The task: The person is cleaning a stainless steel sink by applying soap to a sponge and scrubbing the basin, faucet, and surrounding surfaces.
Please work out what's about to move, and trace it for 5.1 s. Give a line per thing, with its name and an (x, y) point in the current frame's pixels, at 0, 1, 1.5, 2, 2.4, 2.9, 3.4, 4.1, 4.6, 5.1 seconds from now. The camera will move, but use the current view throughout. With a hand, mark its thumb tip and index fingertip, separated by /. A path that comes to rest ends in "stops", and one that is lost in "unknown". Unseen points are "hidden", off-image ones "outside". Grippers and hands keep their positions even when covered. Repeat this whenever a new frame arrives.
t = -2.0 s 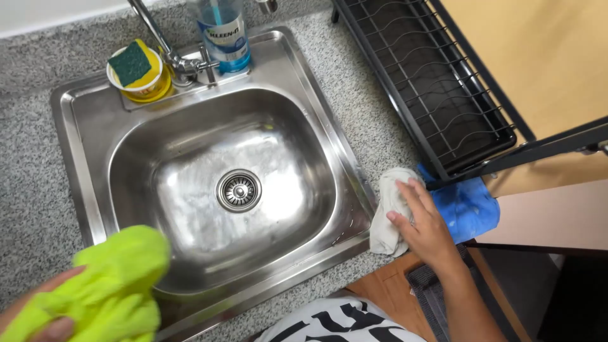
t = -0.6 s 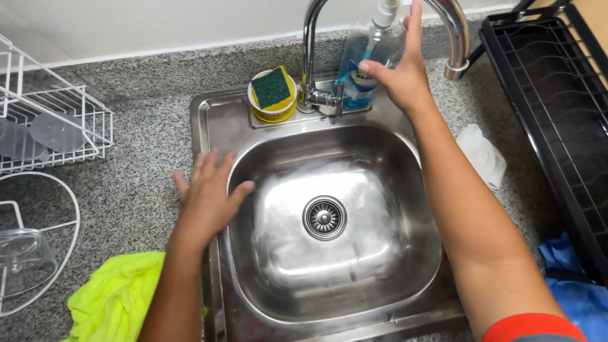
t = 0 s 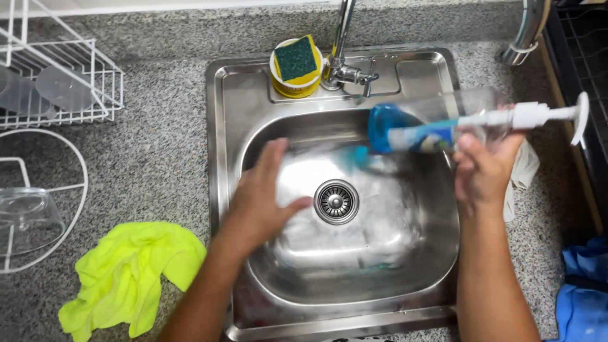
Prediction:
clear pump bottle of blue soap: (447, 128) (103, 112) (111, 116) stops
yellow tub of dish paste: (296, 71) (285, 72) (295, 164) (303, 205) (305, 207) (308, 209) (308, 210) (311, 209) stops
yellow and green sponge: (296, 59) (288, 56) (302, 155) (305, 204) (305, 206) (312, 180) (308, 202) (308, 210) (309, 206) (363, 184)
left hand: (309, 198)/(282, 141) (145, 120)/(32, 132) (229, 153)/(170, 129) (285, 182)/(281, 157) (291, 201)/(287, 190) (283, 187)/(288, 185) (289, 194)/(291, 195) (296, 198)/(296, 199) (297, 198)/(301, 193) (295, 196)/(298, 190)
right hand: (459, 135)/(508, 103) (291, 102)/(282, 74) (301, 181)/(301, 177) (317, 201)/(309, 183) (315, 203)/(313, 186) (325, 196)/(323, 191) (316, 209)/(315, 202) (313, 221)/(305, 215) (307, 222)/(303, 219) (372, 181)/(373, 168)

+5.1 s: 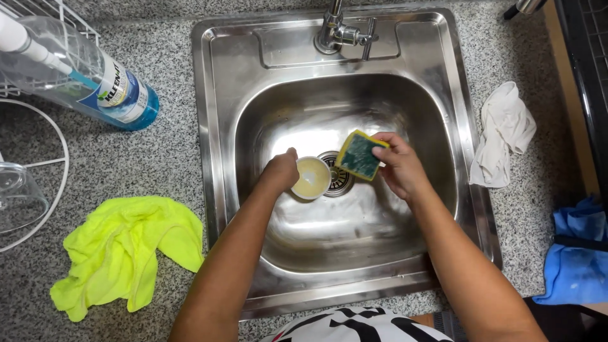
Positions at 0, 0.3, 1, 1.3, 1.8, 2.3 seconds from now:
yellow tub of dish paste: (310, 178) (311, 176) (247, 148) (245, 157) (235, 157) (148, 153)
yellow and green sponge: (362, 155) (378, 154) (307, 135) (248, 153) (253, 143) (353, 81)
left hand: (292, 169)/(295, 163) (294, 168)/(289, 162) (225, 143)/(219, 136) (236, 148)/(231, 141) (221, 150)/(213, 144) (111, 152)/(90, 146)
right hand: (371, 151)/(371, 138) (388, 153)/(391, 137) (320, 155)/(313, 130) (255, 165)/(249, 166) (272, 147)/(264, 131) (354, 102)/(360, 83)

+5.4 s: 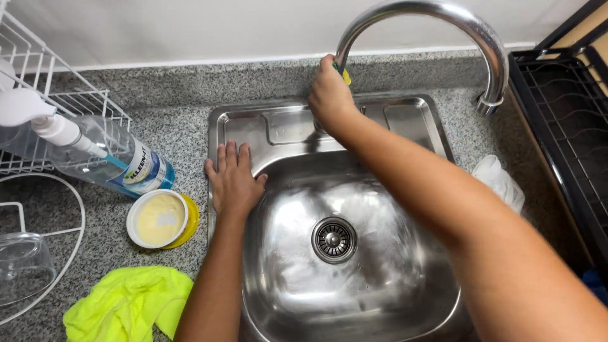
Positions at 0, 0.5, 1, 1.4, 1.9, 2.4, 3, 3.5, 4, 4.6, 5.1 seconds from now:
yellow and green sponge: (342, 74) (495, 74) (510, 75) (487, 94) (507, 85) (353, 70) (333, 85) (322, 96) (330, 114) (342, 107) (348, 106)
right hand: (321, 110)/(329, 91) (473, 79)/(501, 27) (505, 91)/(476, 56) (455, 92)/(537, 60) (512, 82)/(483, 86) (351, 80)/(377, 30) (327, 90)/(344, 67) (311, 129)/(306, 120) (323, 136)/(320, 130) (356, 107)/(356, 107) (332, 135)/(331, 133)

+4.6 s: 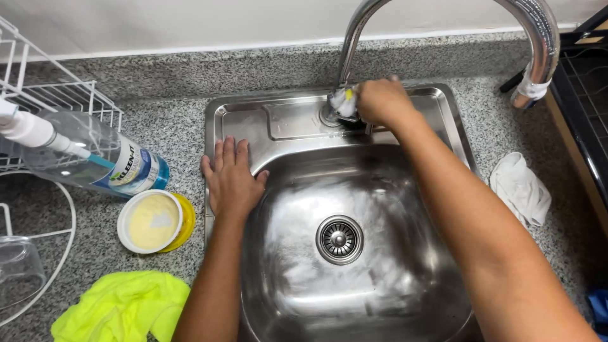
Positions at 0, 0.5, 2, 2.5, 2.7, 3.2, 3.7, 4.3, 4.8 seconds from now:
yellow and green sponge: (347, 102) (354, 102) (339, 126) (343, 125) (328, 130) (310, 115) (371, 75) (352, 103) (344, 109)
right hand: (362, 102)/(362, 102) (336, 134)/(335, 132) (320, 158)/(338, 135) (338, 140)/(343, 137) (319, 143)/(322, 148) (311, 130)/(310, 126) (388, 83)/(379, 80) (356, 100)/(347, 96) (350, 117)/(351, 108)

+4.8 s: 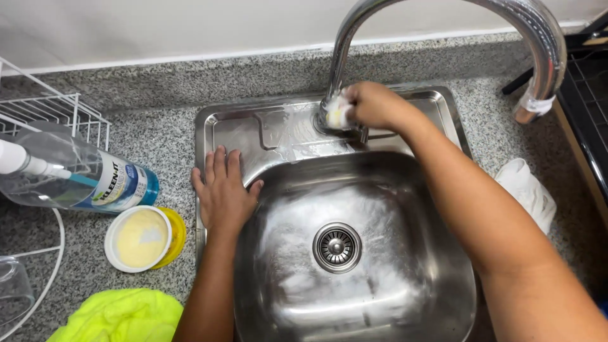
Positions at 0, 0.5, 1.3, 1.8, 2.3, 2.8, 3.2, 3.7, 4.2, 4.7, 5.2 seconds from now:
yellow and green sponge: (339, 112) (348, 101) (369, 107) (366, 111) (369, 103) (358, 121) (368, 124) (366, 124) (362, 143) (367, 138) (372, 119)
right hand: (346, 121)/(347, 110) (358, 100)/(355, 97) (362, 113)/(372, 86) (380, 125)/(378, 97) (373, 119)/(376, 85) (359, 129)/(362, 116) (371, 130)/(369, 121) (369, 138)/(370, 120) (364, 140)/(368, 132) (373, 148)/(374, 138) (374, 122)/(377, 111)

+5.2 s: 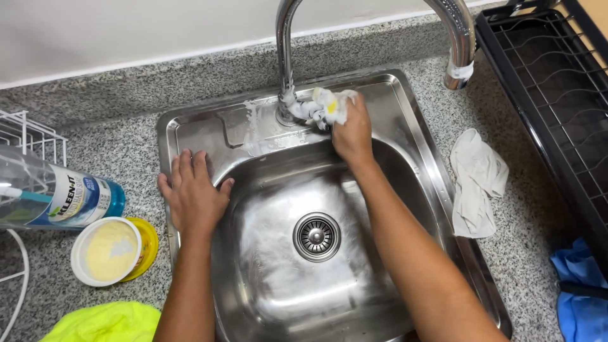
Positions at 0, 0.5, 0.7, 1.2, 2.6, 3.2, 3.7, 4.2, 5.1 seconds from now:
yellow and green sponge: (332, 107) (327, 129) (329, 134) (328, 120) (324, 135) (328, 80) (333, 114) (341, 109) (354, 86)
left hand: (228, 182)/(201, 153) (230, 183)/(202, 154) (230, 182)/(202, 154) (288, 152)/(276, 130) (321, 117)/(304, 121) (319, 117)/(301, 121) (314, 120)/(300, 122) (317, 115)/(304, 118) (334, 68)/(323, 27)
right hand: (334, 109)/(336, 99) (339, 119)/(339, 113) (333, 137)/(338, 122) (329, 127)/(333, 111) (332, 131)/(331, 118) (327, 91)/(333, 82) (326, 118)/(335, 109) (334, 105)/(343, 92) (369, 110)/(361, 94)

